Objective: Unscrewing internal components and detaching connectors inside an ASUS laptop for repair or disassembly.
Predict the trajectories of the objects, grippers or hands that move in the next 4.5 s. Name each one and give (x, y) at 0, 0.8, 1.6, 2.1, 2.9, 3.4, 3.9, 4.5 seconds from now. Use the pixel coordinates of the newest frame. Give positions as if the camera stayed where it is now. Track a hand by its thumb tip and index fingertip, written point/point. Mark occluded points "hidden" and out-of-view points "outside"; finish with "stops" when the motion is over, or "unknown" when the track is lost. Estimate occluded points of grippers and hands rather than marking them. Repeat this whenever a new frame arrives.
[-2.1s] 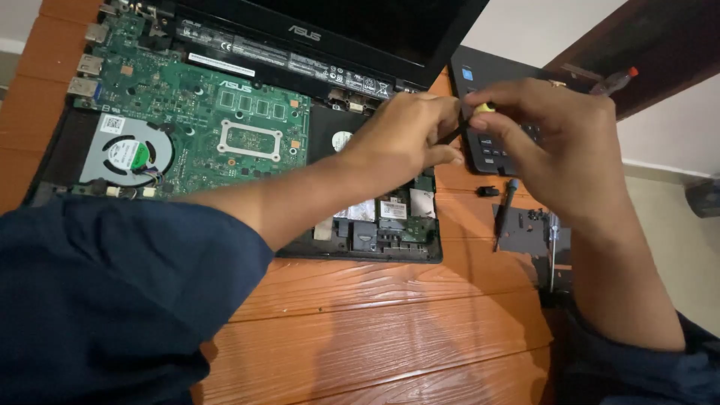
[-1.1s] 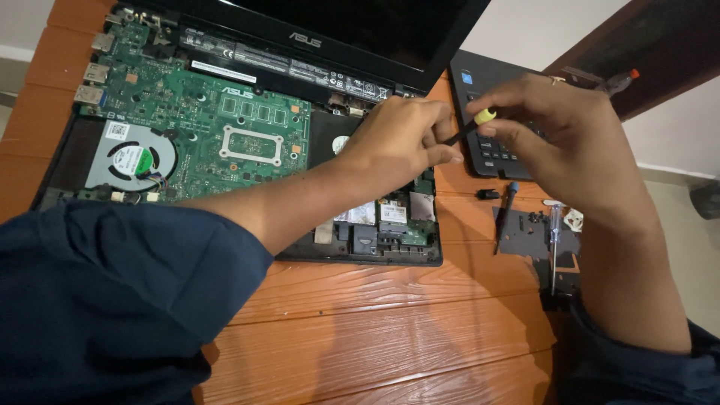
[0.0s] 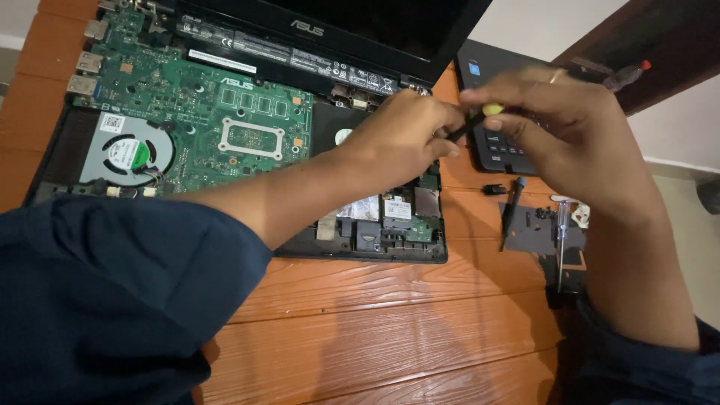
left hand: (462, 151)/(454, 156) (462, 148)/(468, 143) (467, 141)/(461, 134) (469, 140)/(450, 142) (458, 150)/(453, 149) (462, 154)/(447, 151) (462, 153)/(459, 152) (460, 152)/(443, 148)
right hand: (489, 117)/(467, 96) (485, 125)/(462, 102) (494, 105)/(480, 94) (482, 112)/(488, 100) (494, 131)/(487, 88) (492, 126)/(495, 109) (498, 120)/(478, 104) (484, 128)/(488, 106)

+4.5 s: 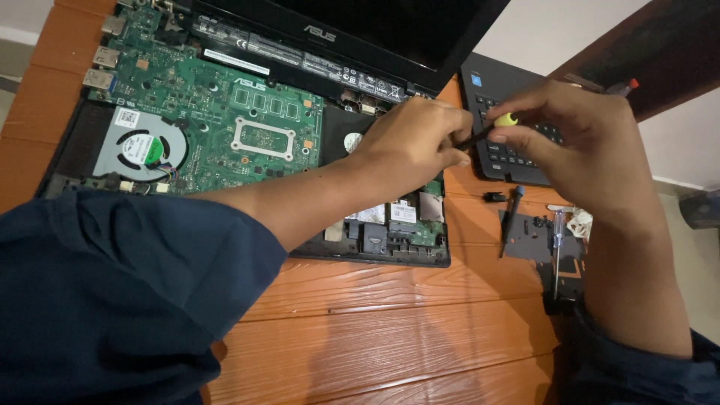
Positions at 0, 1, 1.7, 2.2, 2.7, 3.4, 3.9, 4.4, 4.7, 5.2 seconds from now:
black screwdriver with yellow cap: (479, 135) (477, 133) (477, 129) (475, 136) (479, 125) (485, 107) (478, 94) (475, 92) stops
left hand: (466, 160)/(450, 155) (469, 158)/(459, 150) (460, 158)/(457, 155) (457, 165)/(445, 158) (461, 151)/(458, 141) (448, 123)/(468, 117) (397, 115)/(439, 83) (401, 126)/(440, 83) (392, 123)/(444, 85) (418, 117)/(458, 84)
right hand: (491, 136)/(496, 116) (492, 128)/(493, 113) (497, 124)/(485, 100) (499, 127)/(478, 108) (489, 127)/(498, 103) (513, 97)/(505, 82) (511, 86)/(502, 72) (506, 84)/(499, 68) (509, 82)/(500, 67) (502, 85)/(496, 68)

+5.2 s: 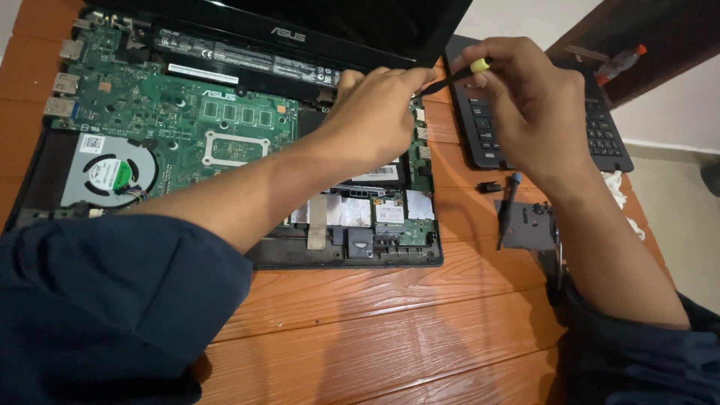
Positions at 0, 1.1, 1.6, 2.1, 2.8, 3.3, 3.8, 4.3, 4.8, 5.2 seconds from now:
black screwdriver with yellow cap: (450, 79) (439, 49) (452, 52) (448, 60) (452, 72) (441, 88) (443, 101) (443, 92) (436, 75) (442, 55)
crumpled white cloth: (614, 189) (614, 189) (614, 189) (614, 189) (614, 189) (614, 189) (629, 209) (633, 195) stops
left hand: (398, 112)/(438, 73) (439, 72)/(427, 65) (442, 75)/(446, 62) (436, 74)/(438, 78) (430, 92)/(445, 83) (431, 105)/(437, 91) (434, 114)/(441, 97) (433, 105)/(441, 89) (429, 98)/(427, 83) (431, 85)/(435, 78)
right hand: (478, 72)/(469, 54) (460, 33)/(431, 21) (464, 33)/(462, 27) (458, 35)/(456, 9) (536, 66)/(573, 83) (621, 191)/(619, 160) (616, 206)/(595, 189) (620, 179)/(627, 171) (527, 101)/(542, 60) (441, 55)/(442, 50)

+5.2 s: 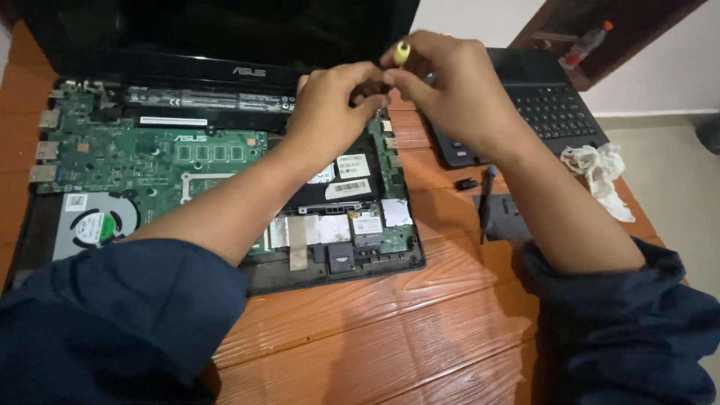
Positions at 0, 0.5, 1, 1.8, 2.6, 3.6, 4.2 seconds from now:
left hand: (387, 98)/(390, 91) (378, 101)/(377, 92) stops

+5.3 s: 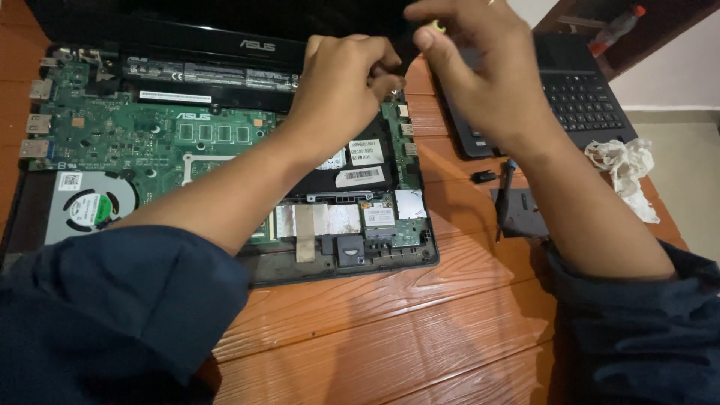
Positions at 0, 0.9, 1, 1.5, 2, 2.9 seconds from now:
black screwdriver with yellow cap: (412, 52) (408, 53) (406, 52) (407, 49) (409, 48) (398, 43)
left hand: (401, 81)/(396, 76) (405, 75)/(411, 59) (400, 70)/(408, 54) (401, 72)/(410, 55) (401, 73)/(409, 52) (390, 72)/(379, 74)
right hand: (421, 33)/(412, 15) (432, 29)/(416, 22) (429, 30)/(415, 19) (430, 28)/(414, 17) (433, 22)/(417, 16) (408, 42)/outside

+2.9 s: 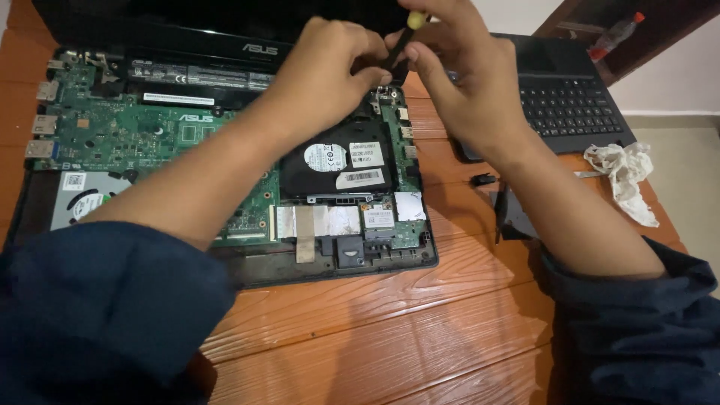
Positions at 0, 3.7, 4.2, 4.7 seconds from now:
black screwdriver with yellow cap: (399, 46) hidden (509, 181) (466, 168)

